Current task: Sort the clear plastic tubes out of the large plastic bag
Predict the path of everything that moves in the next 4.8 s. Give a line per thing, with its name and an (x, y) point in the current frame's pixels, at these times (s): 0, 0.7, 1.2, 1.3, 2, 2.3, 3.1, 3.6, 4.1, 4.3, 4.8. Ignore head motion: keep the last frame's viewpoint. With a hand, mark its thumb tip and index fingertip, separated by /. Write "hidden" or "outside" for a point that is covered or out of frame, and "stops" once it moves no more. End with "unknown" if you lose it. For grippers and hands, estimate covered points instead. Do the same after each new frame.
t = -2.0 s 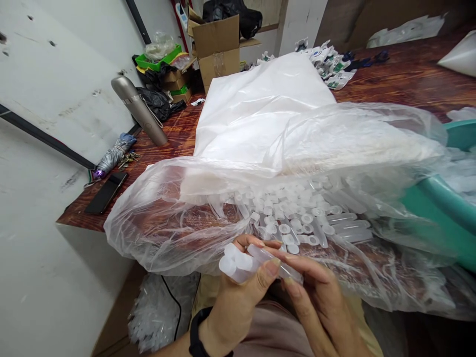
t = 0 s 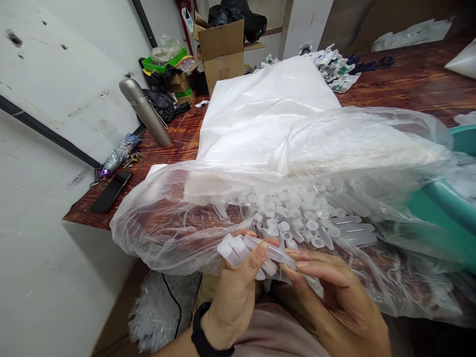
bunch of clear plastic tubes: (242, 251) (244, 264) (242, 260) (241, 259) (247, 263) (249, 259) (247, 255) (245, 194) (246, 204) (247, 208) (254, 273)
small white tube cap: (289, 263) (302, 268) (301, 269) (297, 269) (309, 278) (306, 279) (294, 272) hidden hidden hidden hidden
left hand: (265, 243)/(253, 238) (279, 256)/(262, 250) (272, 253)/(258, 247) (270, 252)/(254, 245) (278, 260)/(266, 250) (280, 252)/(263, 244) (277, 251)/(263, 243) (250, 195)/(248, 193) (239, 194)/(250, 190) (242, 211)/(248, 200) (253, 253)/(265, 248)
right hand: (292, 271)/(291, 267) (303, 276)/(298, 263) (298, 278)/(298, 266) (297, 278)/(297, 272) (305, 284)/(295, 252) (302, 283)/(293, 248) (290, 279)/(280, 254) (295, 252)/(282, 239) (309, 250)/(296, 233) (315, 247)/(306, 233) (297, 263)/(284, 250)

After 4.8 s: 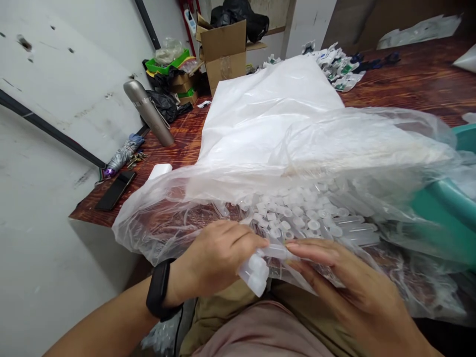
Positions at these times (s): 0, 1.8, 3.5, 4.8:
bunch of clear plastic tubes: (255, 271) (279, 340) hidden hidden
left hand: (254, 251)/(266, 246) (291, 301)/(291, 293) (140, 268)/(143, 260) (266, 220)/(263, 218)
right hand: (298, 261)/(284, 248) (323, 326)/(306, 276) unknown

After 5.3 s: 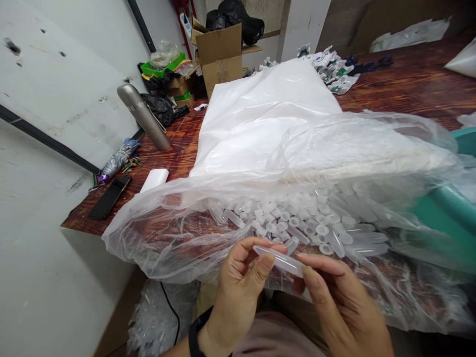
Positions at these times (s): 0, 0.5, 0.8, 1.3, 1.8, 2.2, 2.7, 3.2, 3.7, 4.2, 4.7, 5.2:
bunch of clear plastic tubes: (278, 261) (275, 263) (278, 266) (276, 270) (224, 230) (236, 227) (267, 283) (268, 286) (263, 284) (273, 300) (284, 305) (296, 251)
small white tube cap: hidden hidden hidden hidden (326, 249) (329, 256) (314, 267) (298, 281) (315, 293) (306, 299) (314, 300) hidden
left hand: (271, 251)/(269, 247) (273, 259)/(265, 250) (275, 262)/(267, 253) (276, 267)/(269, 259) (239, 228)/(244, 226) (244, 230)/(246, 223) (276, 284)/(283, 269) (274, 281)/(279, 267) (280, 289)/(281, 273) (291, 300)/(290, 287) (293, 298)/(295, 292) (290, 260)/(284, 248)
right hand: (303, 270)/(292, 257) (299, 276)/(286, 246) (298, 282)/(289, 250) (298, 282)/(284, 254) (320, 263)/(312, 239) (321, 263)/(317, 240) (307, 297)/(283, 271) (297, 294)/(289, 267) (316, 309)/(306, 292) (311, 311)/(295, 275) (311, 316)/(294, 282) (314, 252)/(301, 233)

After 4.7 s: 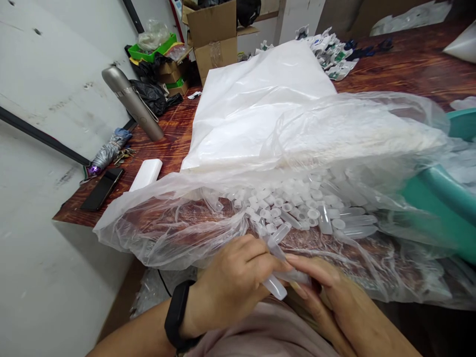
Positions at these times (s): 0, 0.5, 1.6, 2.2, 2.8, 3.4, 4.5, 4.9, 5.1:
bunch of clear plastic tubes: (276, 284) (289, 236) (277, 268) (279, 274) (283, 282) (294, 302) (305, 211) (273, 193) (266, 208)
small white tube cap: hidden hidden hidden hidden hidden hidden hidden (322, 224) (331, 239)
left hand: (284, 277)/(287, 272) (283, 244)/(277, 233) (286, 273)/(292, 262) (291, 280)/(292, 266) (291, 286)/(295, 272) (302, 306)/(306, 292) (288, 212)/(290, 207) (304, 199)/(292, 185) (302, 209)/(279, 196)
right hand: (300, 292)/(286, 263) (306, 236)/(294, 218) (312, 276)/(295, 255) (313, 283)/(296, 248) (315, 290)/(298, 253) (319, 298)/(289, 266) (330, 221)/(316, 204) (332, 228)/(316, 213) (324, 242)/(325, 224)

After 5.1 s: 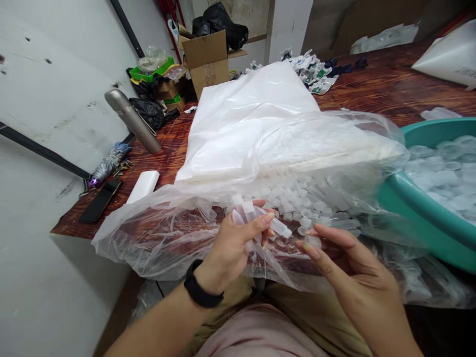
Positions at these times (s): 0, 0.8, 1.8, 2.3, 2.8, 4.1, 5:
bunch of clear plastic tubes: (251, 214) (240, 247) (240, 236) (241, 231) (256, 277) (257, 293) (260, 316)
small white tube cap: (313, 242) (285, 265) hidden hidden hidden hidden hidden
small white tube cap: hidden hidden hidden (288, 235) (286, 267) (292, 279) (280, 294)
left hand: (280, 214)/(264, 203) (265, 248)/(255, 238) (226, 196)/(228, 198) (254, 236)/(249, 226) (246, 265)/(262, 259) (251, 279)/(266, 272) (262, 302)/(268, 290)
right hand: (306, 245)/(307, 228) (288, 270)/(281, 240) (273, 232)/(262, 222) (285, 239)/(281, 226) (284, 270)/(272, 245) (292, 294)/(279, 251) (279, 323)/(256, 277)

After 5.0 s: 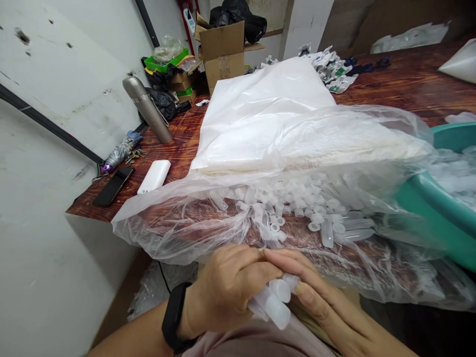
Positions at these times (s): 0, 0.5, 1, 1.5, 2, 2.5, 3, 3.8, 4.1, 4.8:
bunch of clear plastic tubes: hidden hidden hidden hidden (247, 224) (271, 253) (279, 263) (226, 216) (220, 200) (265, 253)
left hand: (278, 286)/(284, 276) (133, 332)/(143, 287) (227, 215)/(223, 217) (214, 205)/(216, 196) (244, 226)/(244, 217) (270, 256)/(270, 248) (276, 267)/(276, 258) (226, 217)/(226, 214) (219, 199)/(216, 198) (273, 258)/(274, 253)
right hand: (291, 309)/(270, 265) (298, 257)/(286, 243) (283, 237)/(272, 227) (293, 232)/(285, 220) (291, 242)/(281, 227) (286, 263)/(276, 236) (291, 272)/(279, 237) (282, 241)/(273, 226) (284, 237)/(271, 227) (293, 237)/(281, 224)

